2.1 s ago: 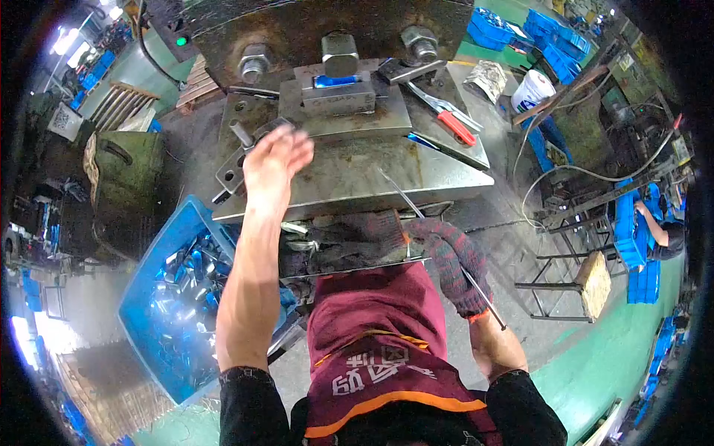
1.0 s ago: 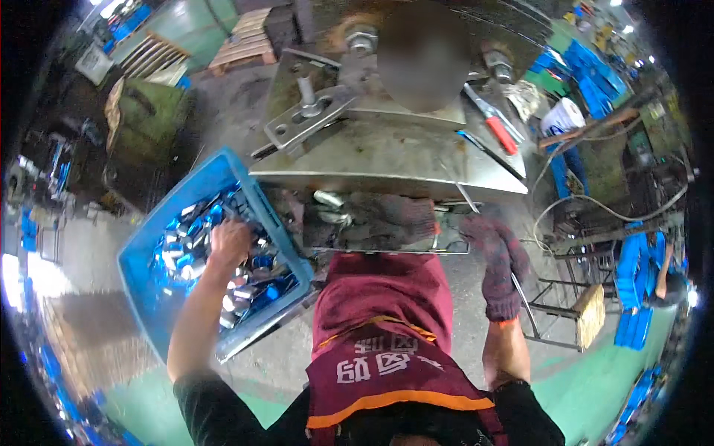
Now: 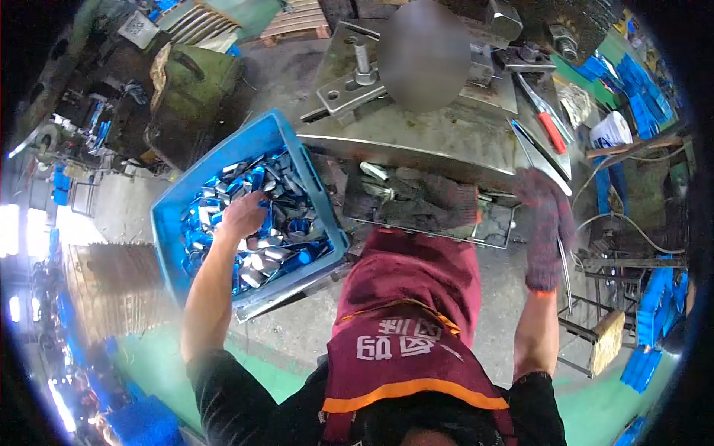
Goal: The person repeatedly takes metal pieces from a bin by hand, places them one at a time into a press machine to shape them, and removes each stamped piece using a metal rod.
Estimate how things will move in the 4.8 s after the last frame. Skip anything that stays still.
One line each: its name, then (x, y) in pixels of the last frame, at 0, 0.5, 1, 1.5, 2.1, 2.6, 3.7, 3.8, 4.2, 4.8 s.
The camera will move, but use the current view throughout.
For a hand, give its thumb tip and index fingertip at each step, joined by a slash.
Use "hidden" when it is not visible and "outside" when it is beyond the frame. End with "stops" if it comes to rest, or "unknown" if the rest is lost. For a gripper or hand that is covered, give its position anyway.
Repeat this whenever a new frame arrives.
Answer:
thin metal rod: (549, 206) (535, 234) (541, 254) (523, 232) (520, 251) (530, 224) (534, 170) (534, 170) (545, 207) (529, 250)
blue metal piece: (266, 214) (293, 169) (456, 47) (462, 45) (462, 45) hidden hidden hidden hidden hidden
blue metal piece: hidden hidden hidden hidden hidden (256, 199) (455, 46) stops
left hand: (262, 210)/(267, 198) (277, 173)/(274, 175) (431, 49)/(426, 50) (286, 187)/(281, 177) (272, 177)/(264, 161) (254, 200)/(251, 200) (436, 48)/(431, 47) (425, 57)/(422, 54) (280, 184)/(275, 176) (290, 183)/(294, 177)
right hand: (545, 197)/(536, 171) (539, 229)/(532, 207) (538, 243)/(530, 223) (532, 242)/(521, 222) (524, 256)/(517, 232) (530, 223)/(515, 199) (523, 169)/(518, 149) (518, 167)/(513, 144) (542, 200)/(531, 178) (531, 248)/(525, 229)

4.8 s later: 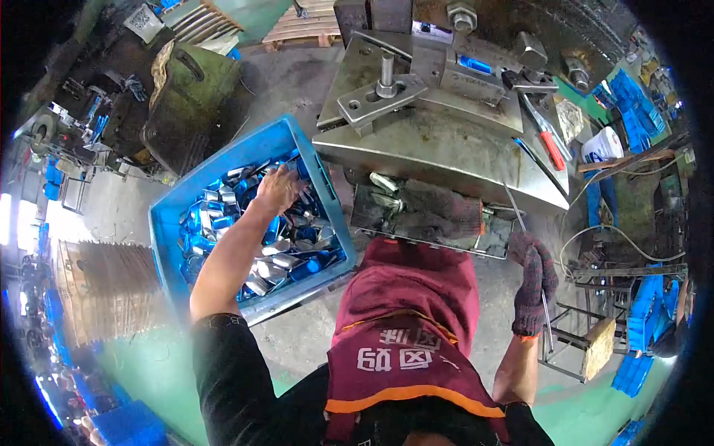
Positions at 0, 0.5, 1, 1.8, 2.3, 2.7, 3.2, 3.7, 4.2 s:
thin metal rod: (533, 256) (530, 262) (547, 203) (544, 180) (541, 185) (546, 234) (553, 215) (540, 150) (519, 155)
blue metal piece: hidden hidden (317, 232) (480, 80) (487, 67) hidden hidden hidden (491, 68)
left hand: (295, 189)/(299, 183) (272, 202)/(272, 204) (298, 233)/(298, 242) (453, 79)/(447, 79) (367, 140)/(367, 134) (280, 192)/(284, 184) (289, 187)/(289, 179) (253, 238)/(252, 232) (276, 229)/(274, 223)
right hand: (536, 255)/(529, 237) (530, 254)/(519, 236) (541, 193)/(527, 174) (533, 174)/(532, 153) (545, 181)/(524, 159) (545, 235)/(540, 212) (552, 210)/(541, 188) (524, 131)/(519, 111) (505, 139)/(503, 120)

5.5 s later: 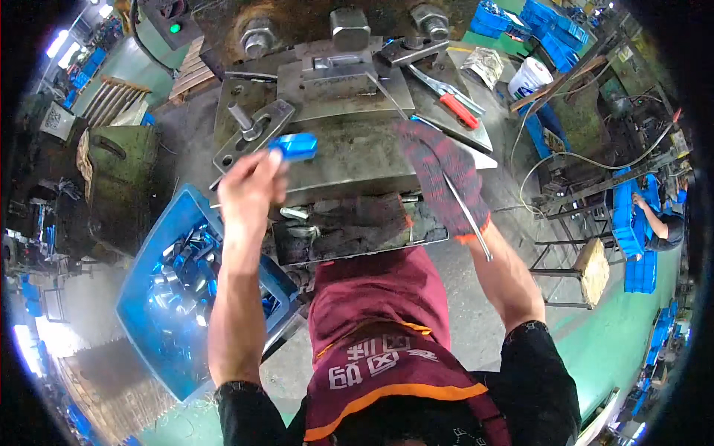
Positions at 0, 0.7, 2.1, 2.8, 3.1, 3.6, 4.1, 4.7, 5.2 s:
thin metal rod: (433, 159) (428, 128) (470, 228) (414, 97) (428, 179) (464, 212) (450, 190) (440, 155) (483, 232)
blue metal piece: (292, 146) (340, 60) hidden hidden hidden hidden hidden hidden hidden
blue metal piece: hidden hidden hidden hidden (225, 262) (327, 68) (338, 59) stops
left hand: (276, 155)/(276, 157) (284, 202)/(285, 192) (220, 281)/(213, 275) (198, 297)/(197, 295) (214, 263)/(217, 274) (312, 74)/(304, 74) (236, 213)/(232, 206) (253, 297)/(246, 285) (213, 289)/(212, 288)
right hand: (414, 152)/(406, 133) (400, 113)/(391, 98) (466, 219)/(454, 196) (384, 82)/(369, 69) (415, 180)/(406, 158) (454, 216)/(444, 195) (436, 188)/(424, 167) (434, 153)/(416, 124) (480, 223)/(470, 199)

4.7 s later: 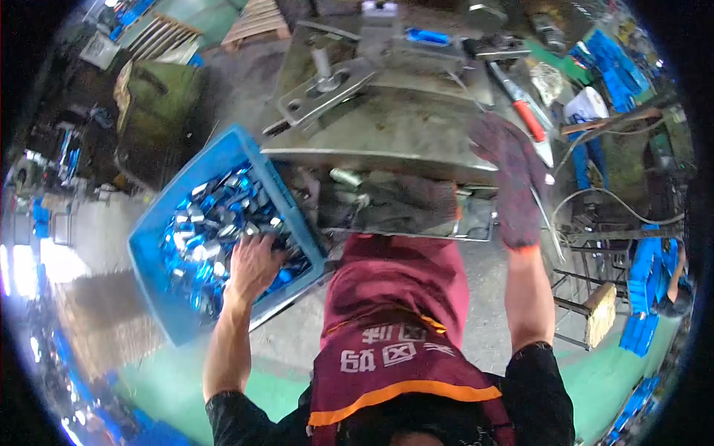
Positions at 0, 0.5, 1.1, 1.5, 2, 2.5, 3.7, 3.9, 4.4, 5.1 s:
thin metal rod: (515, 156) (531, 241) (524, 239) (516, 239) (524, 234) (517, 98) (536, 187) (523, 223) (531, 243) (518, 109)
blue metal piece: hidden hidden hidden (237, 242) (322, 222) (323, 206) (431, 35) (431, 35) (431, 35) (421, 41)
left hand: (279, 255)/(274, 240) (238, 238)/(237, 236) (242, 261)/(244, 237) (228, 239)/(225, 231) (301, 225)/(301, 225) (303, 217)/(302, 220) (248, 200)/(245, 193) (239, 235)/(236, 226) (226, 227)/(221, 227) (219, 246)/(214, 236)
right hand: (513, 152)/(497, 120) (532, 232)/(526, 206) (526, 238)/(516, 211) (518, 232)/(505, 209) (520, 227)/(510, 201) (500, 74)/(481, 64) (532, 195)/(518, 168) (529, 222)/(516, 199) (533, 241)/(523, 215) (502, 91)/(485, 78)

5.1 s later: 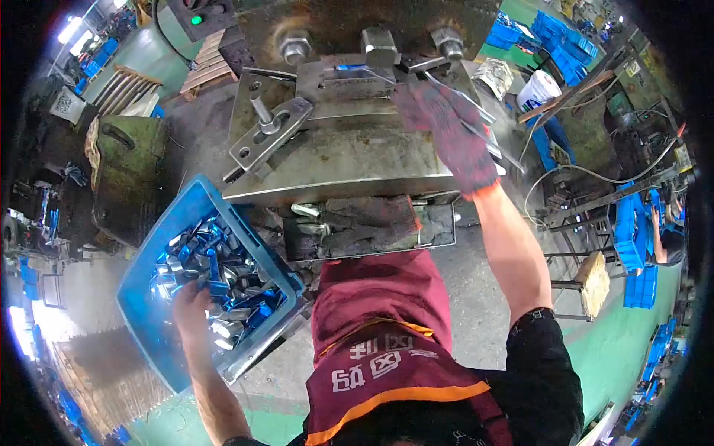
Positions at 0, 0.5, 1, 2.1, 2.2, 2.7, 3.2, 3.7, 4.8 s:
thin metal rod: (448, 111) (444, 153) (462, 179) (478, 239) (483, 236) (465, 192) (432, 125) (444, 145) (488, 230)
blue metal piece: (216, 289) (276, 162) (354, 62) (354, 62) hidden hidden hidden hidden hidden
blue metal piece: hidden hidden hidden hidden hidden (170, 256) (309, 134) (358, 64) hidden
left hand: (201, 290)/(196, 281) (265, 170)/(261, 172) (321, 96)/(317, 89) (210, 234)/(209, 231) (199, 233)/(198, 233) (175, 261)/(174, 264) (292, 141)/(293, 144) (317, 103)/(317, 95) (264, 273)/(265, 265)
right hand: (429, 98)/(412, 90) (429, 143)/(419, 125) (455, 178)/(444, 157) (479, 237)/(467, 220) (481, 235)/(469, 218) (449, 173)/(431, 157) (402, 98)/(393, 86) (428, 141)/(416, 120) (484, 215)/(471, 195)

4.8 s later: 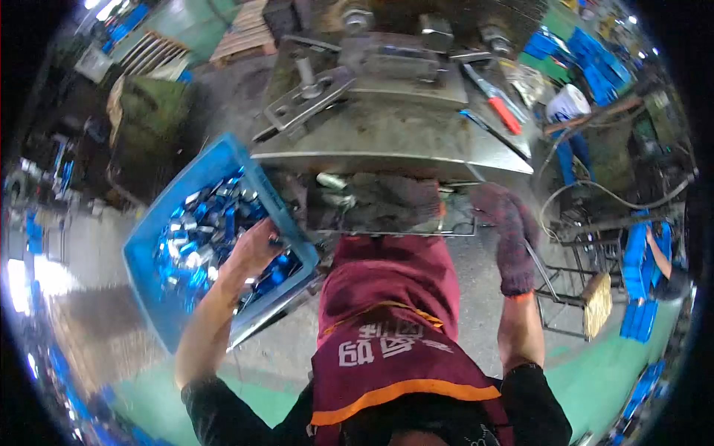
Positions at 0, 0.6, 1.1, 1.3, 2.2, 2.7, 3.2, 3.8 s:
thin metal rod: (513, 223) (483, 88) (492, 177) (492, 201) (492, 237) (499, 216) (501, 219) (489, 209)
blue metal piece: hidden hidden hidden hidden hidden (256, 154) (407, 46) (407, 42)
left hand: (281, 241)/(283, 233) (275, 242)/(281, 233) (254, 243)/(260, 238) (258, 245)/(268, 236) (238, 242)/(237, 232) (250, 171)/(245, 179) (369, 61)/(363, 60) (242, 247)/(239, 236)
right hand: (512, 207)/(500, 188) (454, 64)/(440, 54) (480, 168)/(470, 145) (483, 191)/(473, 172) (478, 211)/(471, 192) (492, 212)/(481, 194) (493, 218)/(483, 200) (488, 207)/(478, 191)

